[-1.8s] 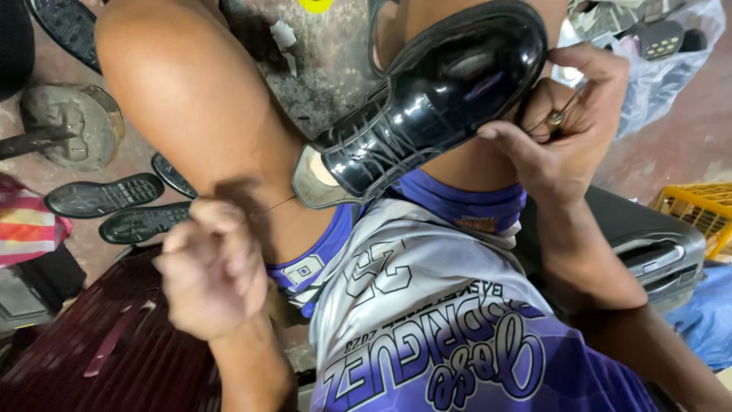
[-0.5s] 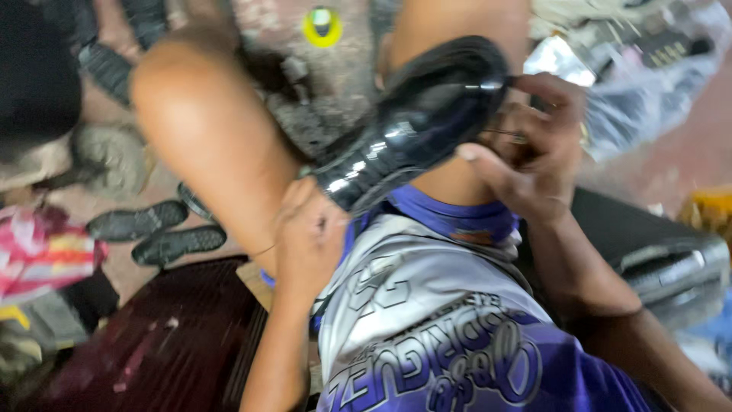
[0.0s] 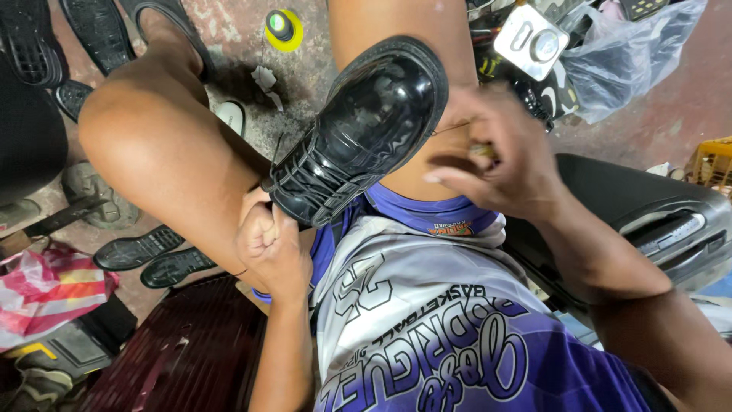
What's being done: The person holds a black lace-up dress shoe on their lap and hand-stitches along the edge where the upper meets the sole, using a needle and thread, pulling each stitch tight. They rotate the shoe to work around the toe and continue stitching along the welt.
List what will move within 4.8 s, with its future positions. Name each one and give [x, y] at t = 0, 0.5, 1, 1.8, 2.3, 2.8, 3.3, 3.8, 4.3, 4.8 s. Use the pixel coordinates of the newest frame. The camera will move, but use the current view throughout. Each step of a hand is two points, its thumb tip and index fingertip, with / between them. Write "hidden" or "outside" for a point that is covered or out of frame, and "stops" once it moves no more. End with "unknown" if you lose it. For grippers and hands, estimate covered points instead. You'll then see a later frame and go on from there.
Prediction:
black lace-up dress shoe: [357, 133] [363, 134] [345, 128] [386, 108] [363, 140] [356, 175] [346, 184] [354, 192] [351, 201] [355, 204]
wooden-handled stitching awl: [482, 151] [472, 142] [445, 110] [519, 96] [554, 88] [499, 134] [414, 139] [407, 135] [399, 135] [405, 138]
dark stitching thread: [238, 272] [233, 272] [436, 51] [232, 215] [245, 213] [223, 218] [201, 224] stops
left hand: [287, 199]/[281, 230] [314, 208]/[307, 207] [249, 213]/[255, 224] [438, 121]/[390, 18] [101, 234]/[84, 233] [461, 86]/[440, 75] [377, 46]/[370, 96] [383, 64]/[382, 79] [370, 75]/[369, 96] [372, 73]/[370, 88]
right hand: [433, 169]/[450, 118] [425, 157]/[435, 142] [408, 100]/[425, 112] [508, 18]/[498, 61] [577, 32]/[539, 35] [472, 129]/[459, 107] [434, 148]/[411, 128] [453, 158]/[412, 122] [433, 136]/[401, 123] [456, 128]/[414, 127]

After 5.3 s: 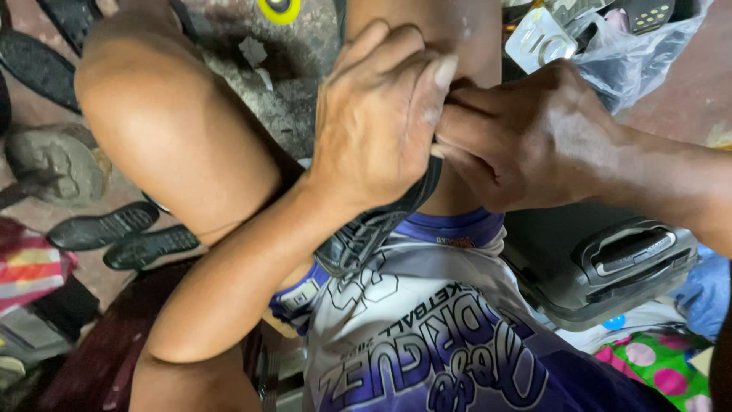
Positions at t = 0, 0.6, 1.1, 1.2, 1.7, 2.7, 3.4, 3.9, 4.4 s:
black lace-up dress shoe: [387, 212] [405, 144] [409, 139] [411, 139] [421, 140] [389, 173] [405, 157] [399, 154] [382, 168]
wooden-handled stitching awl: [484, 131] [527, 106] [537, 115] [538, 115] [557, 124] [518, 163] [515, 142] [509, 145] [499, 155]
dark stitching thread: [226, 227] [283, 260] [275, 259] [279, 254] [280, 252] [258, 288] [266, 282] [250, 286] [263, 281]
left hand: [446, 73]/[447, 78] [320, 269]/[303, 262] [214, 314]/[220, 313] [271, 287]/[256, 280] [241, 342]/[250, 333] [385, 234]/[390, 189] [316, 296]/[309, 283] [334, 261]/[334, 264] [362, 235]/[367, 205]
right hand: [450, 145]/[451, 130] [492, 112]/[488, 103] [503, 111]/[506, 109] [509, 113]/[508, 109] [530, 124]/[529, 113] [508, 166]/[516, 159] [510, 150]/[520, 141] [509, 149]/[516, 151] [500, 162]/[506, 153]

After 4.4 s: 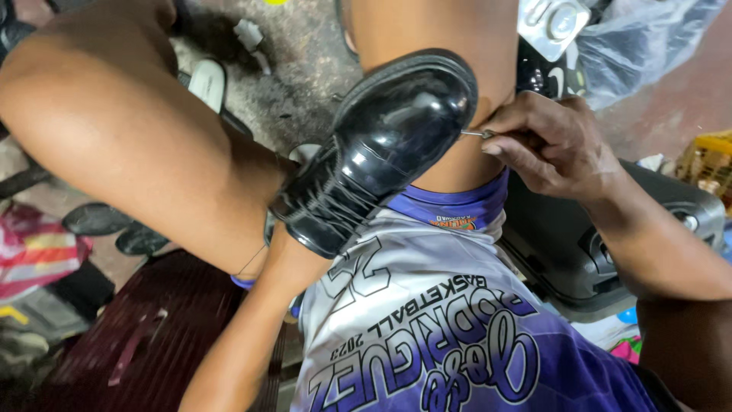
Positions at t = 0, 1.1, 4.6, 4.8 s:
black lace-up dress shoe: [375, 151] [398, 128] [391, 97] [395, 106]
wooden-handled stitching awl: [489, 135] [522, 118] [496, 81] [520, 101]
dark stitching thread: [249, 263] [242, 263] [242, 268] [234, 270]
left hand: [348, 218]/[353, 188] [280, 276]/[277, 270] [230, 272]/[231, 254] [175, 296]/[135, 285]
right hand: [490, 142]/[497, 133] [502, 118]/[516, 114] [498, 103]/[504, 96] [501, 101]/[506, 94]

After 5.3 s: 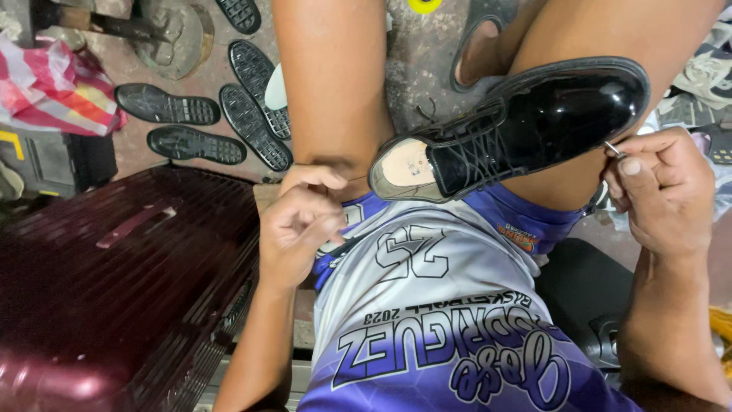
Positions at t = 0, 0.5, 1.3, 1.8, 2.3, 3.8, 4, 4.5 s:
black lace-up dress shoe: [515, 129] [517, 133] [490, 135] [500, 158] [483, 160] [524, 103] [502, 122] [548, 124]
wooden-handled stitching awl: [621, 154] [629, 178] [637, 145] [638, 171] [628, 173] [640, 135] [630, 143] [716, 172]
dark stitching thread: [355, 183] [347, 180] [340, 183] [350, 186] [336, 186] [338, 168] [349, 169] [609, 150]
left hand: [336, 218]/[337, 211] [451, 171]/[459, 166] [491, 162]/[504, 149] [486, 183]/[496, 169] [469, 186]/[477, 172] [518, 162]/[526, 138] [503, 165]/[514, 149] [438, 169]/[454, 135]
right hand: [630, 163]/[628, 159] [619, 179]/[620, 175] [622, 148]/[636, 144] [630, 181]/[654, 178] [629, 185]/[645, 175] [575, 156]/[642, 162] [590, 145]/[653, 162] [657, 173]/outside

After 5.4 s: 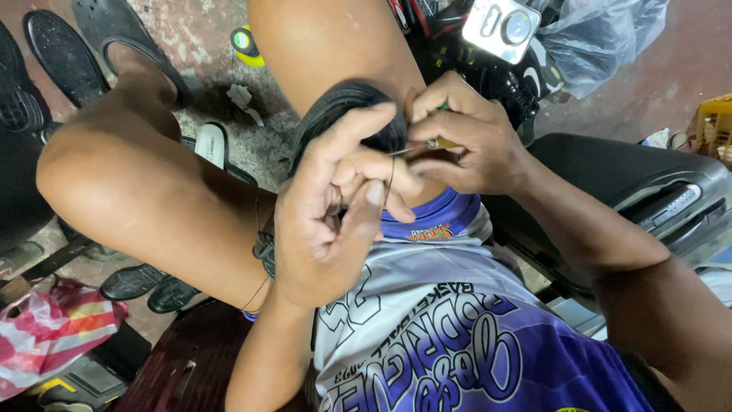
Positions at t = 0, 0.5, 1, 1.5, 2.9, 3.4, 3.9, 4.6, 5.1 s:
black lace-up dress shoe: [326, 143] [311, 167] [310, 177] [300, 176] [332, 166] [335, 154] [322, 163] [333, 166] [321, 176]
wooden-handled stitching awl: [439, 143] [475, 160] [457, 139] hidden [428, 129] [425, 122] [424, 129] [442, 137] [394, 163]
dark stitching thread: [391, 172] [388, 163] [423, 193] [429, 180] [387, 173] [230, 295] [222, 291] [227, 290] [220, 300]
left hand: [383, 184]/[383, 114] [389, 166]/[381, 110] [425, 189]/[384, 116] [421, 192]/[385, 124] [259, 290]/[239, 317] [195, 316]/[183, 321] [291, 243]/[289, 256] [287, 257]/[279, 264] [308, 253]/[309, 245]
right hand: [413, 168]/[422, 141] [466, 174]/[468, 172] [421, 126]/[427, 122] outside [378, 158]/[407, 89] [383, 147]/[412, 73] [379, 160]/[404, 89] [402, 158]/[417, 138] [349, 155]/[379, 153]

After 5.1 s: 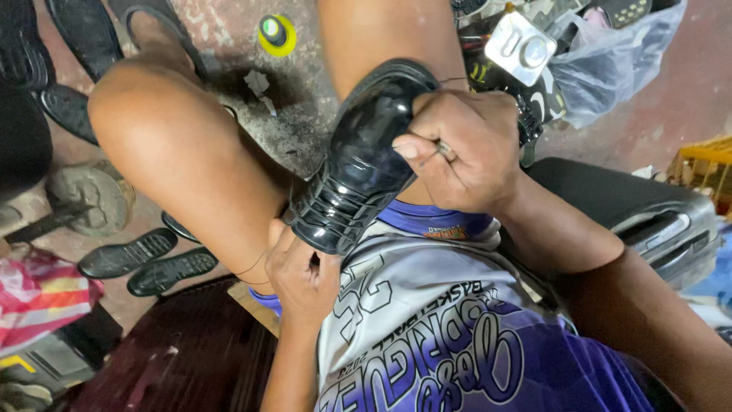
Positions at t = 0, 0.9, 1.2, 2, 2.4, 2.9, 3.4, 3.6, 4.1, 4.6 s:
black lace-up dress shoe: [360, 158] [364, 165] [373, 157] [382, 157] [388, 159] [391, 157] [391, 147] [393, 163] [408, 145] [385, 164]
wooden-handled stitching awl: [443, 150] [547, 84] [497, 155] [456, 137] [452, 143] [453, 137] [483, 126] [505, 115] [549, 92] [529, 125]
dark stitching thread: [252, 268] [254, 240] [477, 100] [477, 100] [477, 100] [477, 100] [477, 100] [404, 161] [279, 266] [265, 272]
left hand: [330, 237]/[331, 229] [203, 230]/[175, 222] [407, 172]/[381, 70] [426, 158]/[407, 65] [427, 165]/[417, 67] [425, 156]/[411, 60] [420, 157]/[394, 59] [318, 224]/[243, 125] [266, 310]/[263, 307] [367, 216]/[369, 191]
right hand: [400, 137]/[427, 139] [584, 36]/[533, 52] [472, 150]/[462, 133] [490, 159]/[465, 126] [492, 146]/[461, 131] [491, 131]/[468, 125] [455, 130]/[464, 116] [486, 131]/[488, 120] [522, 99]/[519, 97] [509, 135]/[509, 130]

